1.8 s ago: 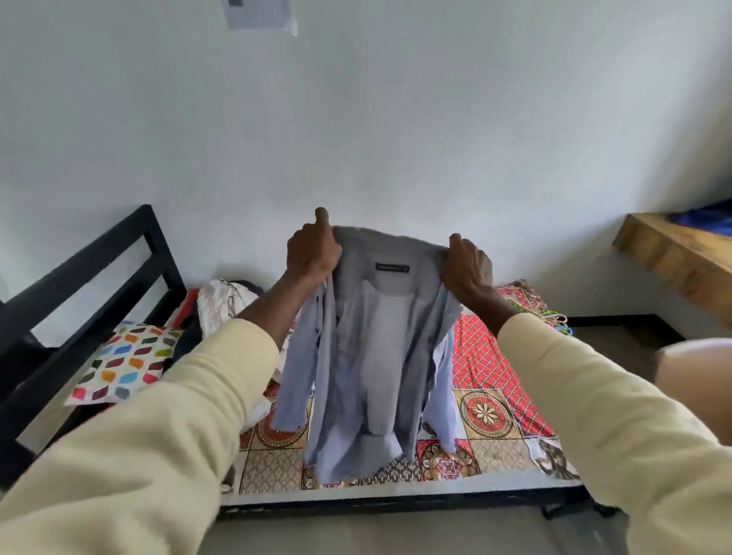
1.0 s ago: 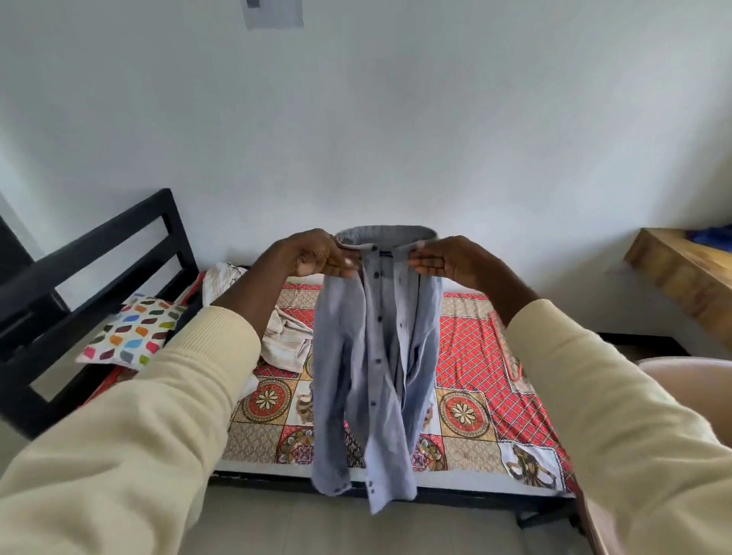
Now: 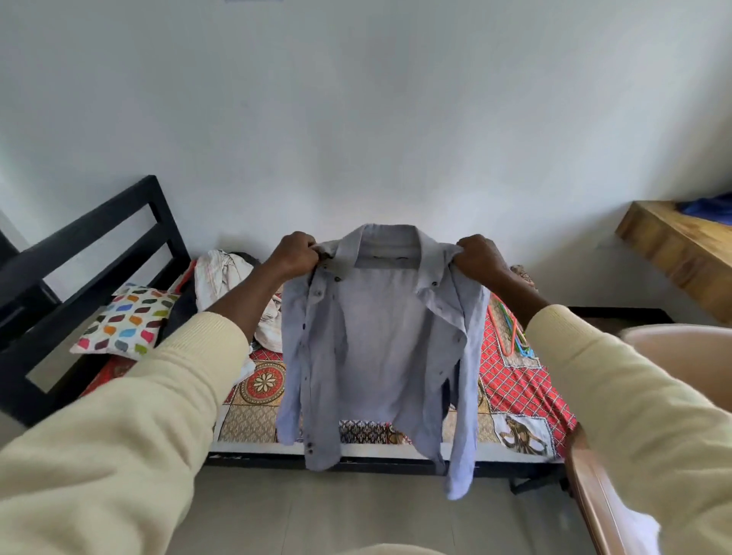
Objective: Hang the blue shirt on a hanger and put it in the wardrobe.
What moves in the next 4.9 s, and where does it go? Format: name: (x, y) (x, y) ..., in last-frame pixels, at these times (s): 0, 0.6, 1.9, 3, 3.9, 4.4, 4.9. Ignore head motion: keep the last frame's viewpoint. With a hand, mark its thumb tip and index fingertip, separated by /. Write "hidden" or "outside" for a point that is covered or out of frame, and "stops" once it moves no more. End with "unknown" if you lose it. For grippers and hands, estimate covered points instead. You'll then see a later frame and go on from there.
blue button-up shirt: (383, 343) (404, 355) (397, 331) (421, 315) (421, 315) (421, 315) (393, 345)
orange plastic hanger: hidden hidden (484, 301) (505, 306) (481, 305) (394, 307) (358, 310)
left hand: (316, 254)/(308, 262) (350, 280)/(342, 292) (368, 307)/(363, 296) (469, 330)/(469, 323) (464, 303)/(460, 295) (392, 292)/(387, 301) (353, 298)/(351, 303)
right hand: (463, 259)/(462, 264) (460, 299)/(465, 305) (421, 313)/(426, 302) (512, 332)/(511, 334) (493, 308)/(490, 309) (414, 299)/(413, 302) (402, 326)/(408, 321)

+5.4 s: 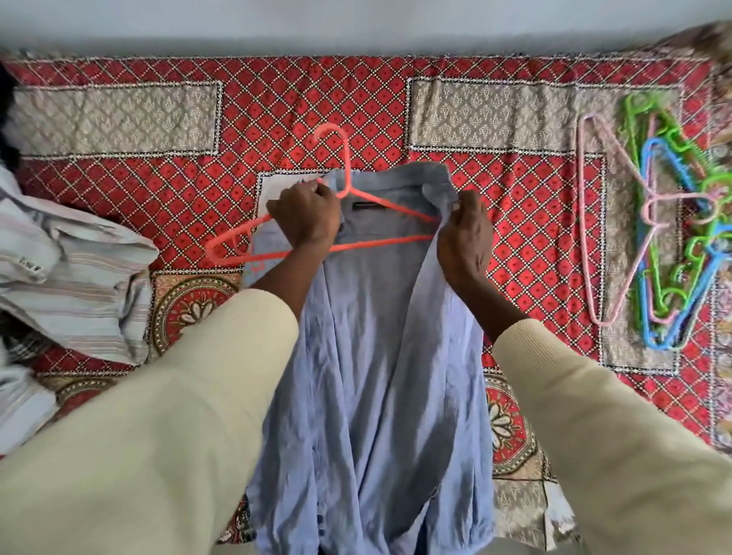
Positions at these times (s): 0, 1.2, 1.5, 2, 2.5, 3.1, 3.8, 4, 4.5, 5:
blue button-up shirt: (372, 355) (366, 343) (368, 341) (356, 332) (367, 351) (365, 354) (363, 415) (362, 440) (361, 428) (360, 397)
orange plastic hanger: (341, 217) (399, 181) (396, 182) (383, 204) (391, 183) (382, 200) stops
left hand: (315, 184)/(313, 191) (293, 155)/(297, 159) (350, 220)/(323, 215) (262, 164)/(260, 183) (369, 246)/(360, 238) (337, 382)/(327, 390) (324, 519)/(324, 525) (332, 528)/(322, 544) outside (324, 378)/(302, 358)
right hand: (462, 213)/(458, 206) (432, 160)/(430, 172) (429, 162)/(428, 174) (415, 183)/(418, 191) (400, 180)/(410, 180) (415, 372)/(447, 351) (406, 533)/(401, 498) (409, 541)/(398, 506) (396, 543)/outside (419, 390)/(414, 366)

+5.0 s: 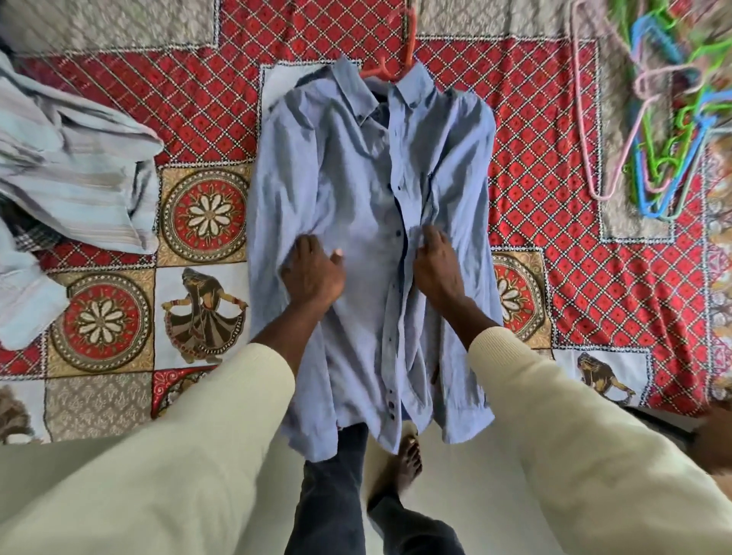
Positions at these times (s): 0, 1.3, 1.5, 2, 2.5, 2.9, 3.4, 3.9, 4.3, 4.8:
left hand: (337, 253)/(313, 239) (369, 104)/(365, 103) (372, 97)/(369, 105) (381, 106)/(377, 115) (372, 100)/(375, 105) (366, 100)/(366, 104) (367, 108)/(370, 114) (383, 99)/(374, 101) (382, 97)/(378, 100) (381, 105)/(377, 103)
right hand: (431, 250)/(424, 233) (402, 105)/(399, 98) (407, 116)/(398, 107) (414, 122)/(411, 118) (402, 115)/(400, 120) (409, 117)/(407, 117) (415, 117)/(412, 113) (392, 114)/(392, 106) (389, 115)/(390, 109) (387, 115)/(387, 114)

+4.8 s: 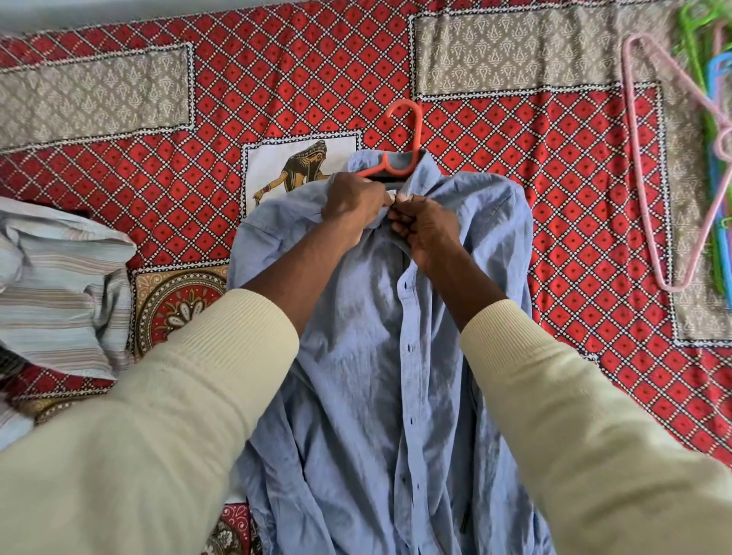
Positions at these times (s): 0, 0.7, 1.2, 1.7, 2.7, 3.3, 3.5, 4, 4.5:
left hand: (386, 196)/(380, 196) (387, 189)/(377, 188) (379, 194)/(377, 194) (384, 195)/(389, 189) (391, 192)/(381, 192) (389, 192)/(382, 192) (390, 190)/(384, 197) (361, 163)/(354, 164) (384, 237)/(390, 233)
right hand: (394, 205)/(394, 207) (398, 201)/(391, 203) (394, 205)/(392, 204) (394, 204)/(400, 209) (403, 203)/(400, 205) (395, 201)/(391, 205) (398, 199)/(394, 210) (421, 203)/(419, 211) (420, 227)/(419, 232)

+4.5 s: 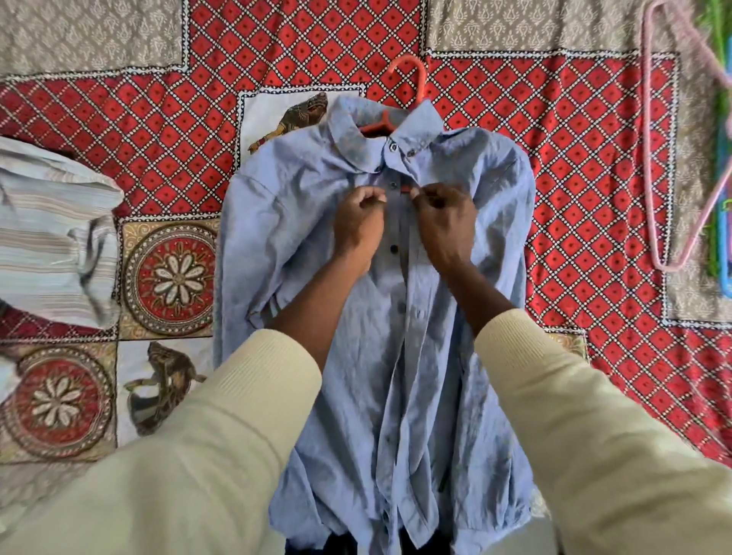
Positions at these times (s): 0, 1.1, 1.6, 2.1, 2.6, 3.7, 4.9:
left hand: (382, 198)/(388, 194) (383, 200)/(381, 196) (382, 202)/(379, 196) (376, 197)/(380, 201) (377, 196)/(387, 201) (365, 235)/(370, 233) (388, 245)/(390, 248)
right hand: (419, 189)/(418, 195) (385, 204)/(383, 198) (390, 205)/(387, 209) (384, 205)/(381, 213) (385, 205)/(381, 206) (437, 238)/(431, 234) (416, 255)/(416, 256)

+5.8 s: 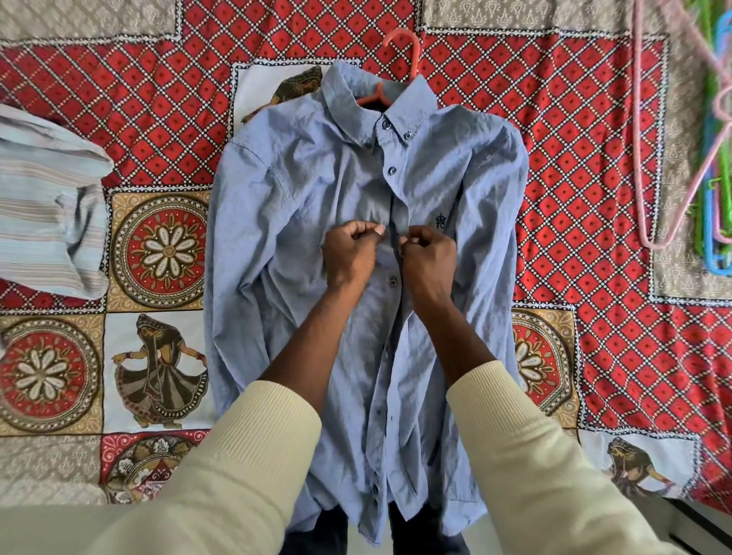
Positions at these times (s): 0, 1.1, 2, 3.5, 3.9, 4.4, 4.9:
left hand: (377, 229)/(381, 231) (375, 237)/(377, 236) (382, 243)/(381, 239) (387, 292)/(389, 285) (391, 286)/(391, 280) (374, 305)/(380, 299) (375, 305)/(385, 303)
right hand: (405, 242)/(397, 239) (385, 240)/(385, 243) (396, 244)/(387, 249) (414, 291)/(411, 290) (406, 304)/(404, 305) (396, 307)/(392, 310) (389, 300)/(384, 301)

